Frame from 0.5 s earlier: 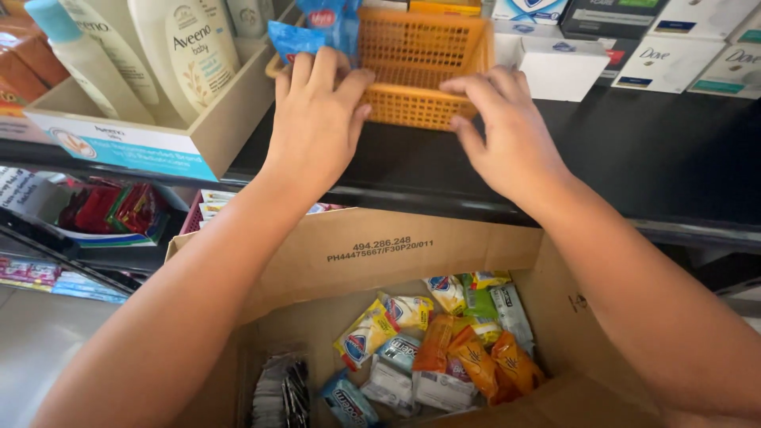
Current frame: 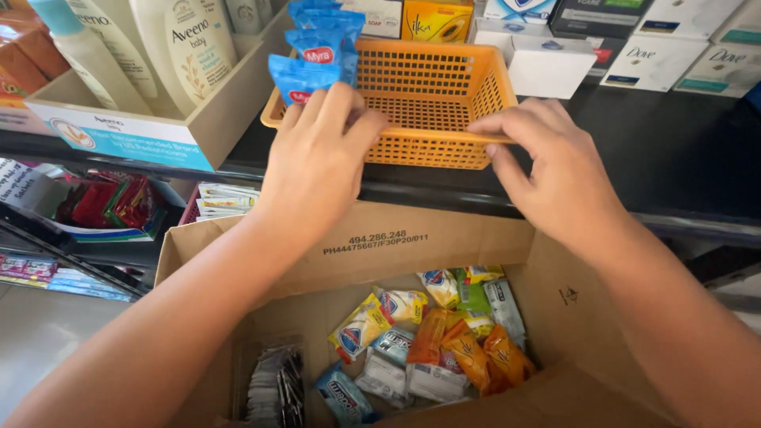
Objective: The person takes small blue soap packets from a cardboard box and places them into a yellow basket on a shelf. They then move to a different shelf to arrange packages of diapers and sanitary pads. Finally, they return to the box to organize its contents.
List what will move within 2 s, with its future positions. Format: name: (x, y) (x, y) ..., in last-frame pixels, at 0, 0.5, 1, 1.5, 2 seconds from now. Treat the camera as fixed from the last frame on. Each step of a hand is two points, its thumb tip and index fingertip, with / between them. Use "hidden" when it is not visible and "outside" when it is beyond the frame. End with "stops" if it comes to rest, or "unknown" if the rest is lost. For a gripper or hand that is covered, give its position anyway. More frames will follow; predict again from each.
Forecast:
yellow plastic basket: (407, 105) (399, 112) (455, 145) stops
left hand: (358, 142)/(378, 122) (355, 174)/(369, 144) (357, 290)/(359, 283) (351, 321)/(352, 317) (335, 354)/(348, 333)
right hand: (492, 150)/(481, 127) (458, 187)/(455, 159) (386, 302)/(384, 293) (406, 323)/(382, 310) (398, 343)/(385, 320)

